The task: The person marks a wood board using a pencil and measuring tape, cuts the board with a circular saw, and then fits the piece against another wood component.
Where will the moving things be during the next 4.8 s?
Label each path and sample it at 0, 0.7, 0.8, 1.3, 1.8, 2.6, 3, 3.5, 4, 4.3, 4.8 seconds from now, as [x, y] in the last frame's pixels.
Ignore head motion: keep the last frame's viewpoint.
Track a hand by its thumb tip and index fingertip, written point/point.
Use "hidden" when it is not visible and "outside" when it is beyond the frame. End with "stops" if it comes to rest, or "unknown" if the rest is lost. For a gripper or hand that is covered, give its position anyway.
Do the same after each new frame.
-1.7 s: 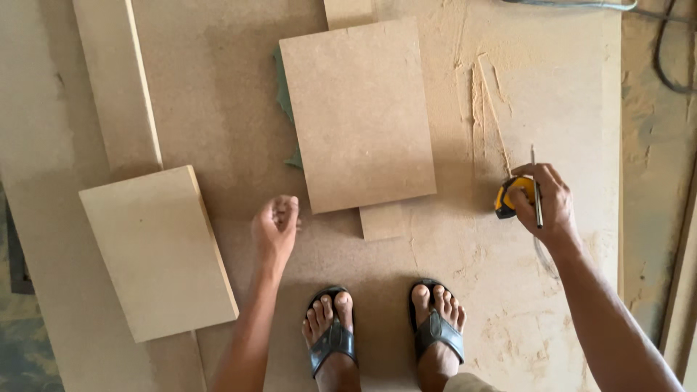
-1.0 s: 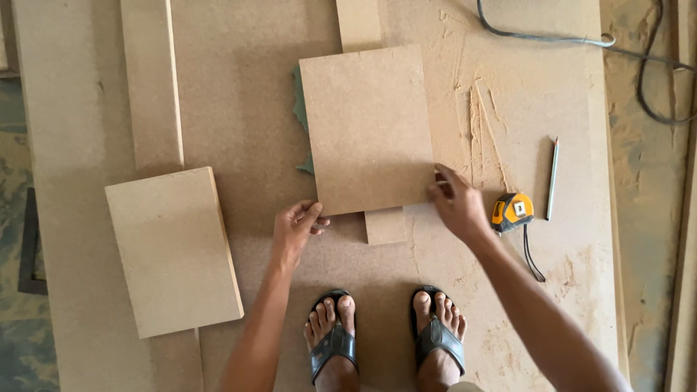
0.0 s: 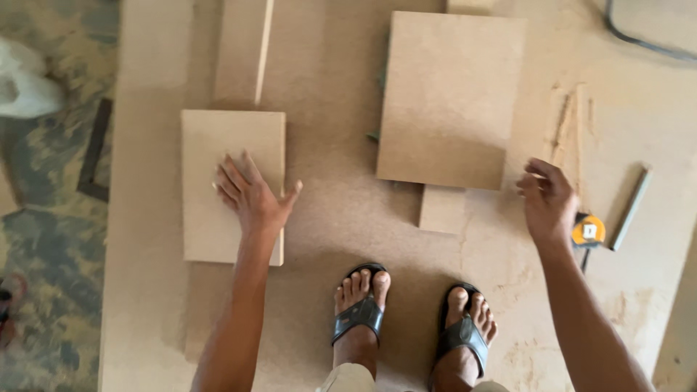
thick pale MDF block: [233, 186] [142, 168] [136, 163] [188, 105] stops
long MDF strip: [242, 71] [242, 71] [242, 71] [242, 71] [401, 124] [448, 82] [439, 97] [433, 106] [430, 106] [430, 106] [424, 113]
left hand: [295, 180]/[243, 150] [190, 181]/[157, 149] [185, 169]/[151, 146] [262, 186]/[209, 167] [406, 46]/[386, 63] [461, 80]/[467, 30] [466, 54]/[472, 15] [471, 57]/[476, 17] [467, 56]/[472, 20] stops
right hand: [529, 176]/[531, 163] [534, 185]/[531, 175] [536, 185]/[532, 175] [578, 192]/[582, 166] [422, 96]/[436, 99] [455, 190]/[462, 203] [459, 208]/[466, 202] [458, 194]/[462, 196] [461, 187]/[465, 191] [463, 187]/[466, 189] [463, 193]/[467, 192]

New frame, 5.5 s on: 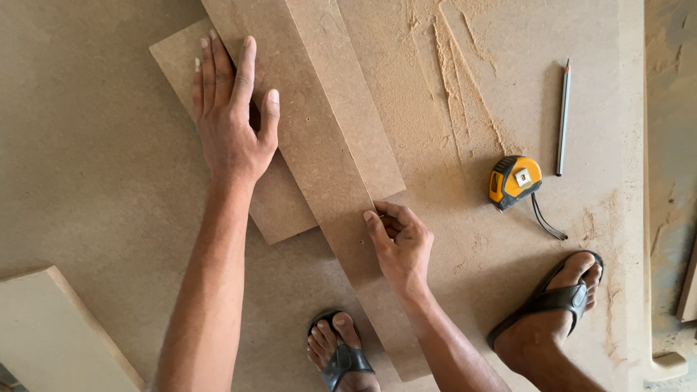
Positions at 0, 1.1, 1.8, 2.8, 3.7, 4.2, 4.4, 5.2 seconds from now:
long MDF strip: [301, 114] [302, 114] [291, 93] [301, 119] [321, 130] stops
green circular saw: hidden hidden hidden hidden [470, 209] [514, 233] [543, 245] [479, 213]
left hand: [274, 88]/[250, 40] [275, 86]/[252, 39] [325, 94]/[296, 49] [315, 98]/[290, 55] [316, 72]/[300, 27] [315, 67]/[297, 20] [318, 67]/[299, 22] [317, 72]/[300, 27]

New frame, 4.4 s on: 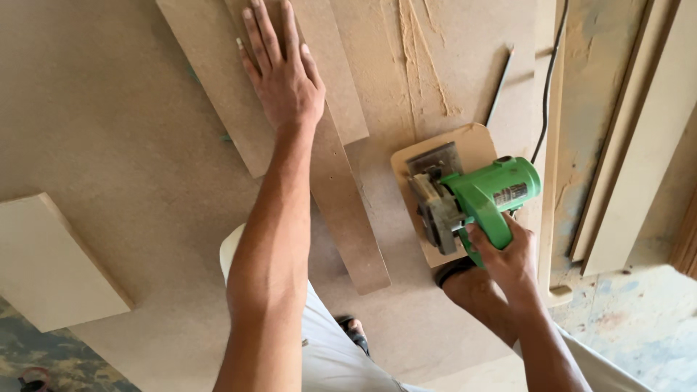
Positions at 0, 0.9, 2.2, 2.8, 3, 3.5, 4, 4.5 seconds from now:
long MDF strip: [305, 98] [302, 100] [298, 90] [297, 89] [296, 88] [290, 84] [285, 75] [292, 83]
green circular saw: [468, 199] [424, 174] [410, 143] [403, 114] [398, 100] [389, 66] [381, 38] [377, 19]
right hand: [471, 227]/[473, 226] [422, 209]/[429, 210] [406, 180]/[411, 179] [398, 144]/[403, 149] [394, 130]/[400, 136] [383, 89]/[389, 97] [372, 55]/[379, 67] [368, 32]/[375, 47]

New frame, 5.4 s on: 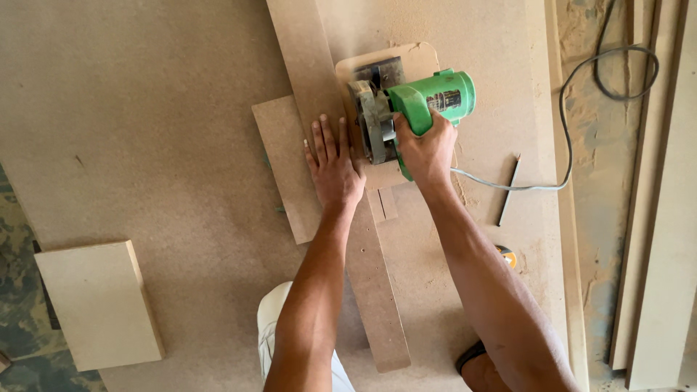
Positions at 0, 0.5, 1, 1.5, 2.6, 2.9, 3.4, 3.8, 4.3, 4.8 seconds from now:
long MDF strip: [339, 169] [337, 167] [337, 169] [337, 168] [334, 115] [339, 106] [338, 139] [336, 135] [329, 84] [325, 104]
green circular saw: [407, 109] [401, 93] [400, 82] [399, 72] outside outside outside stops
narrow MDF offcut: hidden hidden hidden [378, 119] [378, 119] [378, 119] [378, 119] [391, 94] [696, 44] hidden
left hand: [352, 149]/[341, 119] [351, 145]/[341, 117] [351, 147]/[341, 118] [351, 146]/[341, 117] [352, 132]/[345, 101] [352, 124]/[342, 92] [352, 122]/[341, 90] [342, 123]/[331, 91] [344, 116]/[331, 83] [339, 105]/[333, 73]
right hand: [399, 113]/[404, 127] [396, 95]/[399, 109] [393, 84]/[396, 99] [392, 72]/[395, 89] outside outside [493, 59]/[485, 50] [404, 147]/[418, 126] [661, 142]/[672, 129] [563, 174]/[548, 172]

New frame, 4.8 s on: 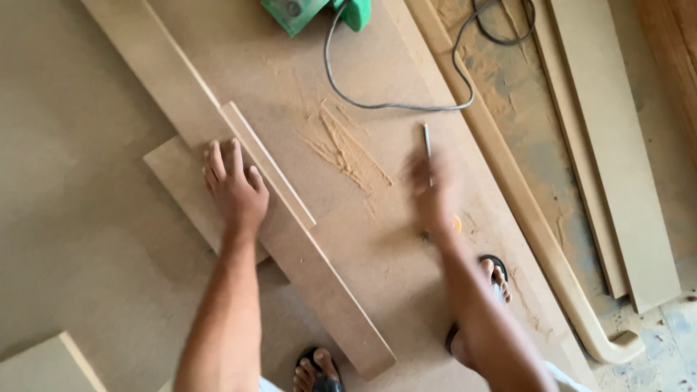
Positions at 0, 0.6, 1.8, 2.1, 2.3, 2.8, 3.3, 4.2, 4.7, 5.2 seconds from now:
rectangular brown MDF board: [231, 185] [239, 194] [179, 280] [120, 369] outside [159, 346] [108, 365] [37, 380] [56, 371] [80, 359]
long MDF strip: [227, 163] [284, 235] [274, 271] stops
left hand: [248, 163]/[234, 139] [246, 259]/[253, 253] [211, 326]/[220, 318] outside outside outside [203, 387]/outside [97, 373]/[42, 375] [116, 364]/[59, 367] [163, 362]/[96, 361]
right hand: [443, 152]/[434, 156] [365, 260]/[367, 275] [348, 236]/[346, 229] [281, 277]/[278, 270] [261, 300]/[259, 296] [258, 356]/[236, 338] [215, 376]/[204, 348] [175, 375]/[167, 359] [178, 377]/[170, 355] [202, 368]/[183, 351]

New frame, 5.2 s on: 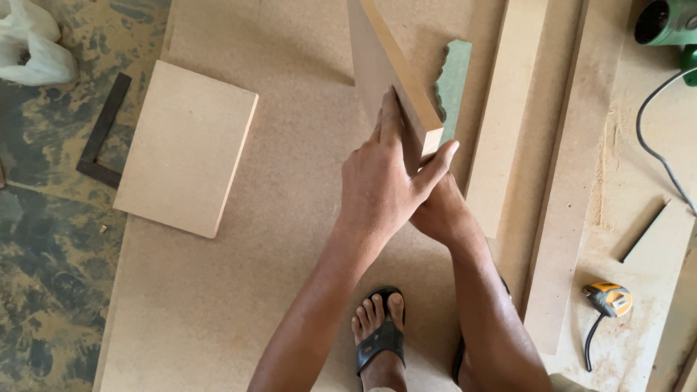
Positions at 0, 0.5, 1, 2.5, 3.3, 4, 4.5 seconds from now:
rectangular brown MDF board: [394, 78] [401, 88] [397, 115] [374, 121] [460, 199] [465, 168] [422, 178]
left hand: [455, 146]/[386, 95] [463, 159]/[392, 102] [369, 151]/[362, 137] [294, 134]/[284, 133] [336, 259]/[334, 214] [403, 241]/[379, 211] [475, 262]/[499, 247]
right hand: [387, 191]/[389, 164] [388, 196]/[396, 149] [395, 197]/[391, 179] [459, 177]/[454, 156] [493, 155]/[456, 129] [452, 156]/[428, 130] [477, 152]/[438, 136]

